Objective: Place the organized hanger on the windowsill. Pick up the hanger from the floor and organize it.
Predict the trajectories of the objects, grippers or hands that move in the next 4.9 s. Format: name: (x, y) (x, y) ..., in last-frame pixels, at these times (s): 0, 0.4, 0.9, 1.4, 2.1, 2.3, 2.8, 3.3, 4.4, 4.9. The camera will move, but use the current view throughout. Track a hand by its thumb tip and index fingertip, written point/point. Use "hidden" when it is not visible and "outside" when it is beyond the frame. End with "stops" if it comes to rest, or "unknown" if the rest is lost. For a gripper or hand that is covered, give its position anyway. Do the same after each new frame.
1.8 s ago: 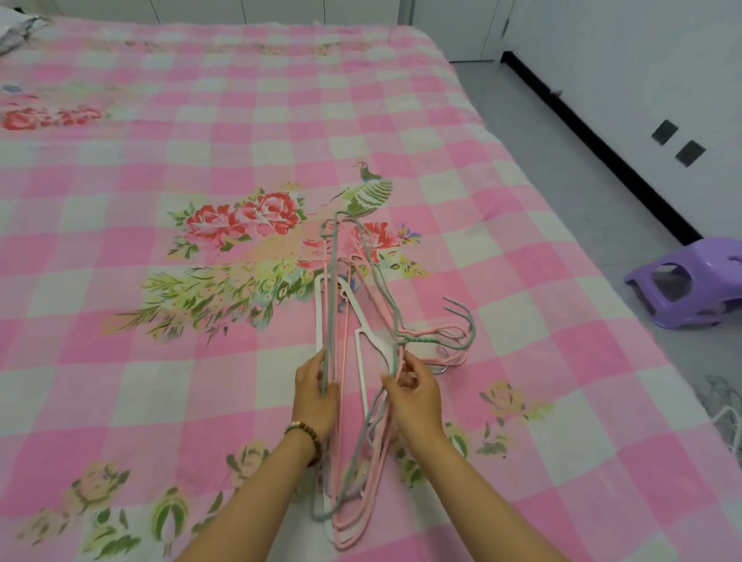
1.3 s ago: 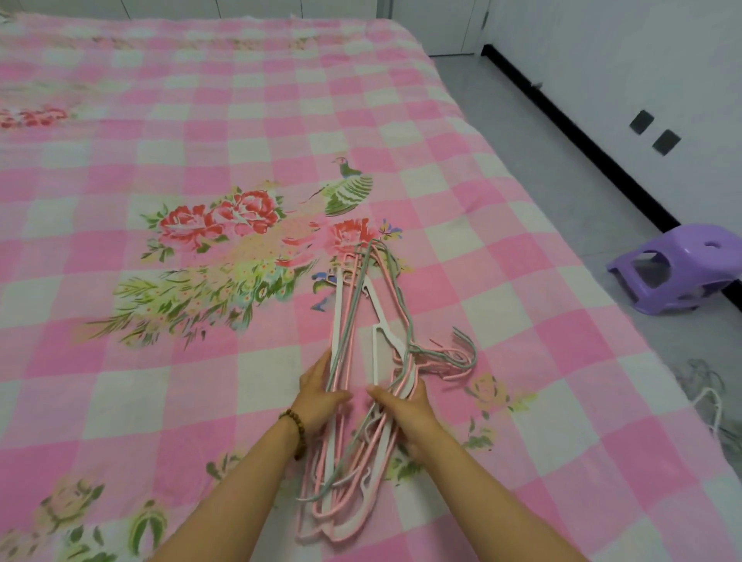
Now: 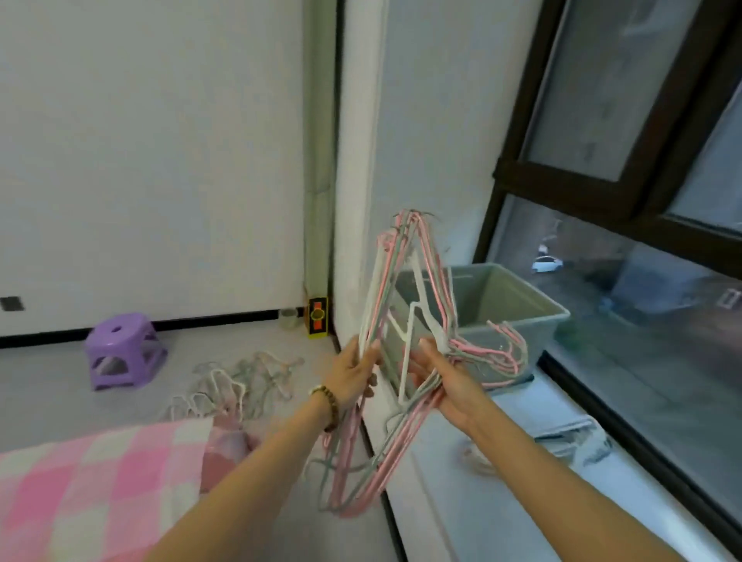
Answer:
bunch of pink, white and grey hangers: (406, 353) (571, 422) (558, 450) (560, 463) (554, 464) (554, 464) (554, 464) hidden hidden hidden
left hand: (378, 342)/(379, 348) (529, 407)/(523, 411) (502, 441)/(497, 433) (498, 442)/(492, 435) (480, 441)/(460, 428) (457, 425)/(436, 411) (304, 376)/(287, 360) (255, 328)/(238, 322) (258, 352)/(245, 350) (276, 373)/(267, 377)
right hand: (418, 345)/(409, 342) (592, 414)/(584, 412) (575, 428)/(563, 435) (556, 446)/(553, 470) (539, 459)/(539, 475) (507, 445)/(522, 445) (354, 372)/(366, 342) (295, 323)/(299, 305) (276, 350)/(282, 342) (286, 369)/(295, 375)

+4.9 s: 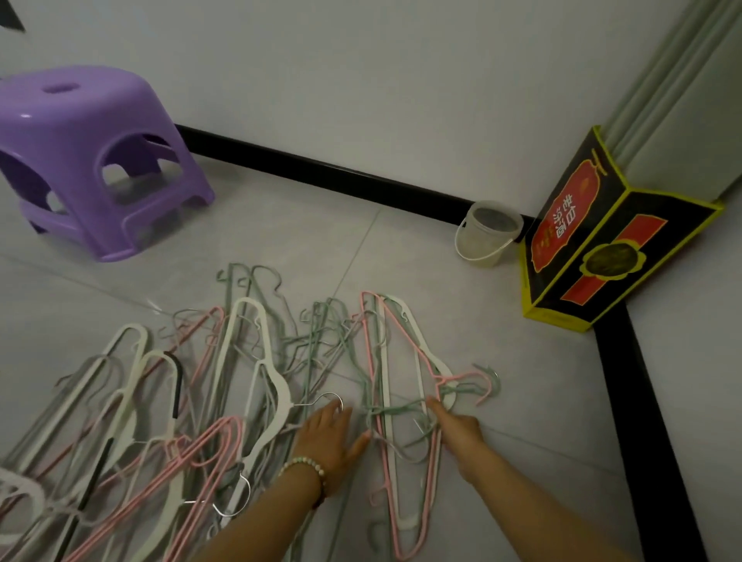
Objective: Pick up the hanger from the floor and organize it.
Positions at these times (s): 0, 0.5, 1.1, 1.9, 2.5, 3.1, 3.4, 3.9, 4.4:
bunch of mostly green hangers: (400, 406) (400, 414) (446, 425) (453, 433) (421, 427) (443, 423) (495, 394) (513, 388) (506, 362)
left hand: (378, 426)/(349, 397) (368, 456)/(349, 429) (372, 390)/(383, 399) (382, 385)/(402, 419) (381, 380)/(433, 406) (348, 366)/(384, 385) (361, 370)/(363, 365) (373, 347)/(370, 358) (367, 299)/(393, 311)
right hand: (421, 397)/(440, 419) (413, 383)/(415, 394) (451, 379)/(451, 396) (455, 393)/(448, 382) (412, 415)/(403, 405) (419, 398)/(438, 410) (487, 394)/(515, 411) (515, 413)/(550, 438) (524, 409)/(550, 423)

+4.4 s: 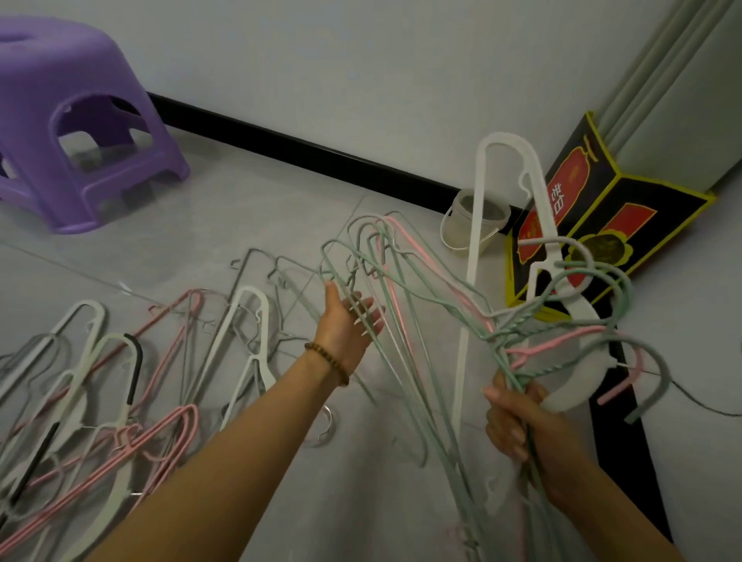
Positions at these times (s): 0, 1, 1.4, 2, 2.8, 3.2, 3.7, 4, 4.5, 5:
bunch of mostly green hangers: (475, 348) (496, 360) (545, 336) (459, 400) (427, 438) (421, 440) (404, 438) (408, 443) (399, 444) (408, 409)
left hand: (337, 280)/(367, 295) (291, 254)/(355, 263) (282, 242)/(351, 243) (369, 346)/(406, 353) (423, 411)/(443, 410) (421, 397)/(423, 386) (411, 386)/(423, 387) (413, 386)/(427, 393) (425, 453)/(415, 409) (447, 351)/(442, 337)
right hand: (491, 399)/(520, 416) (529, 391)/(547, 412) (602, 389)/(607, 410) (438, 371)/(461, 391) (435, 413)/(428, 401) (443, 433)/(440, 401) (442, 409)/(442, 383) (396, 464)/(408, 403) (378, 485)/(387, 437) (392, 403)/(390, 417)

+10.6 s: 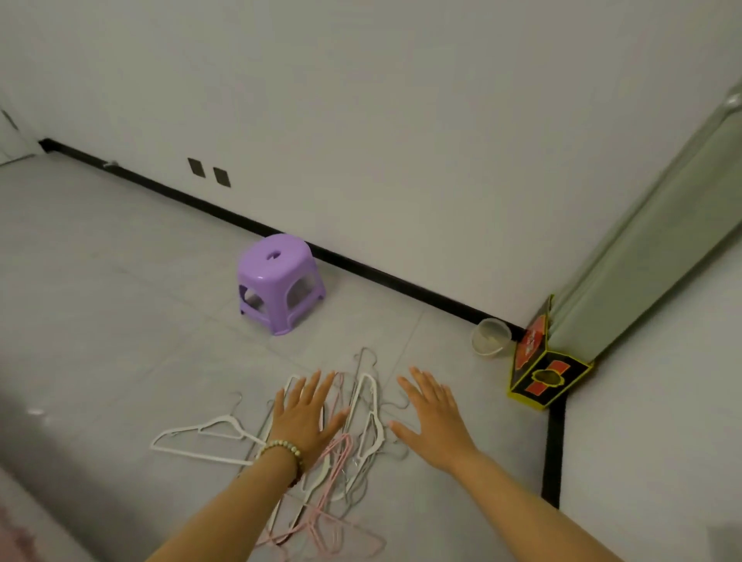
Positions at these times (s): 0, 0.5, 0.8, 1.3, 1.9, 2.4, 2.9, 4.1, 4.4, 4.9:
bunch of pink and white hangers: (325, 463) (325, 463) (325, 463) (323, 489) (342, 485) (353, 486) (360, 478) (342, 484) (342, 481) (354, 481)
left hand: (344, 414)/(328, 365) (331, 475)/(317, 441) (316, 475)/(304, 456) (332, 484)/(329, 474) (315, 470)/(300, 466) (363, 510)/(361, 502) (383, 475)/(386, 477) (311, 468)/(318, 469) (317, 471)/(316, 461) (336, 471)/(341, 478)
right hand: (390, 416)/(399, 369) (355, 468)/(369, 435) (344, 472)/(353, 472) (346, 476)/(344, 482) (381, 469)/(381, 476) (394, 522)/(394, 552) (419, 497)/(418, 501) (344, 460)/(350, 458) (351, 492)/(358, 506) (394, 475)/(390, 483)

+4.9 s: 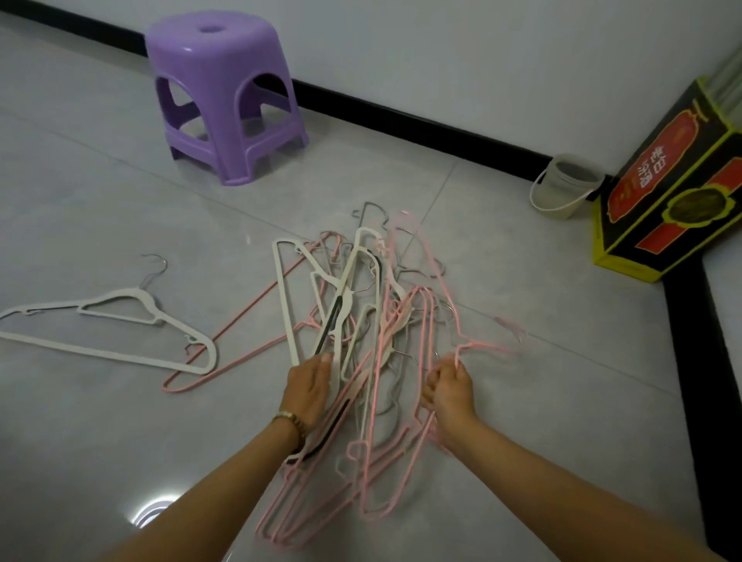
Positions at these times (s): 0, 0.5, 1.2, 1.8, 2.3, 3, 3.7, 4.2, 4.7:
bunch of pink and white hangers: (365, 371) (371, 387) (367, 346) (359, 354) (321, 325) (374, 323) (385, 350) (422, 338) (450, 331)
coral pink thin hanger: (262, 322) (262, 322) (262, 322) (262, 322) (262, 322) (262, 322) (262, 322) (298, 328) (319, 324)
left hand: (329, 348)/(340, 368) (360, 387)/(362, 376) (349, 331)/(343, 308) (350, 331)/(346, 328) (304, 317)/(293, 308) (366, 312)/(357, 305) (353, 321)/(357, 339) (353, 319)/(361, 336) (362, 314)/(364, 330)
right hand: (442, 362)/(439, 371) (393, 428)/(400, 460) (396, 351)/(398, 348) (380, 347)/(406, 338) (325, 318)/(340, 295) (380, 311)/(407, 295) (393, 339)/(399, 343) (428, 325)/(431, 328) (462, 314)/(459, 319)

